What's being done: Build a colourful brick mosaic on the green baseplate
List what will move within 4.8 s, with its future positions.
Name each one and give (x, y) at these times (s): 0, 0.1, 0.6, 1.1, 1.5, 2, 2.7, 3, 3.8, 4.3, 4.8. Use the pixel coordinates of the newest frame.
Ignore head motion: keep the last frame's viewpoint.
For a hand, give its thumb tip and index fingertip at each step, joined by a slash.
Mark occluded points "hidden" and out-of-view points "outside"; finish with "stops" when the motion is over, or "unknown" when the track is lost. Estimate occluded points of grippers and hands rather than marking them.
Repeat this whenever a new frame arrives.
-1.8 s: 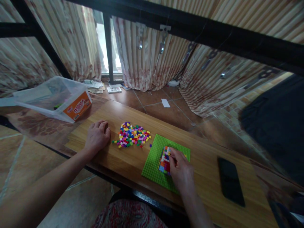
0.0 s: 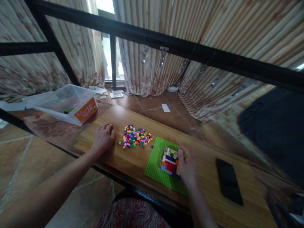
small dark purple brick: (152, 146) (152, 146) (152, 148) (154, 143) (168, 157) (176, 161) (172, 154) (172, 154) (173, 155) (172, 154) (165, 152)
right hand: (181, 151)/(179, 147) (180, 149)/(179, 145) (151, 148)/(151, 148) (156, 145)/(152, 142) (168, 157)/(166, 153) (177, 162)/(175, 158) (173, 155)/(170, 156) (173, 155)/(171, 153) (175, 153)/(177, 152) (174, 153)/(176, 152) (165, 152)/(164, 151)

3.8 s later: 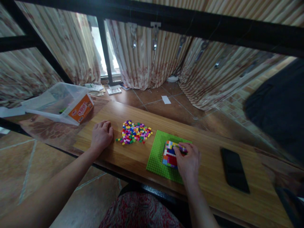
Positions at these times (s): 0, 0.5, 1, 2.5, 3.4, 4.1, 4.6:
small dark purple brick: (174, 148) (173, 147) (165, 145) (174, 148) stops
right hand: (176, 146)/(179, 145) (176, 146)/(177, 145) (166, 146)/(164, 145) (175, 150)/(173, 148) (177, 150)/(174, 147) (178, 148)/(176, 146) (177, 148)/(176, 145)

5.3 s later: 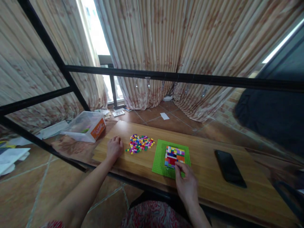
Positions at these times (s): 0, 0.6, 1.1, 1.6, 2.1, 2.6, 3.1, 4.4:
small lime-green brick: hidden hidden (141, 147) (166, 153) (178, 154) (178, 153) (174, 154) (175, 151)
right hand: (177, 167)/(175, 164) (141, 152)/(138, 152) (141, 151)/(140, 152) (169, 157)/(164, 153) (181, 155)/(179, 154) (180, 154)/(178, 154) (173, 154)/(172, 155) (177, 151)/(175, 153)

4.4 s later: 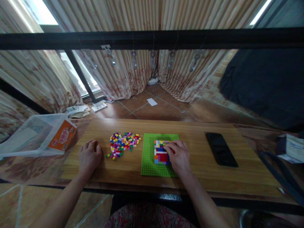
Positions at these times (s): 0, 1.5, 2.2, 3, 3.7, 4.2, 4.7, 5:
small pink-purple brick: hidden hidden (135, 146) (168, 148) (167, 145) stops
right hand: (166, 146)/(164, 148) (175, 141)/(174, 139) (136, 146)/(134, 148) (170, 150)/(168, 148) (170, 147)/(168, 145) (169, 147)/(168, 144) (169, 143)/(173, 139) (168, 143)/(172, 139)

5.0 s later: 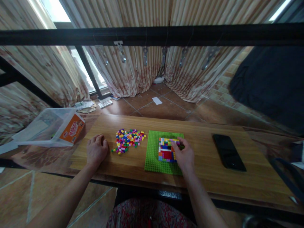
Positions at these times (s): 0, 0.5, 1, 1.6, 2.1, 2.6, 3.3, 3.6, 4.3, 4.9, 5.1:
small pink brick: hidden hidden hidden (139, 144) (157, 146) (175, 145) (176, 142) stops
right hand: (174, 142)/(177, 138) (173, 142)/(176, 138) (162, 143)/(161, 141) (139, 145)/(138, 145) (159, 151)/(154, 148) (177, 146)/(174, 145) (177, 143)/(176, 141) (175, 143)/(175, 140) stops

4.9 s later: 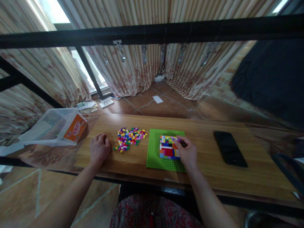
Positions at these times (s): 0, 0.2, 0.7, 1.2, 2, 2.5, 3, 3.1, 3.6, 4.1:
small orange-yellow brick: hidden hidden hidden (144, 135) (142, 136) (156, 147) (182, 146) (181, 146) (178, 145) (176, 143)
right hand: (175, 140)/(176, 137) (175, 141)/(176, 138) (184, 137)/(182, 135) (153, 136)/(149, 135) (144, 137)/(140, 137) (159, 150)/(154, 149) (184, 148)/(181, 146) (183, 147)/(180, 145) (180, 145)/(178, 145) (177, 143)/(176, 142)

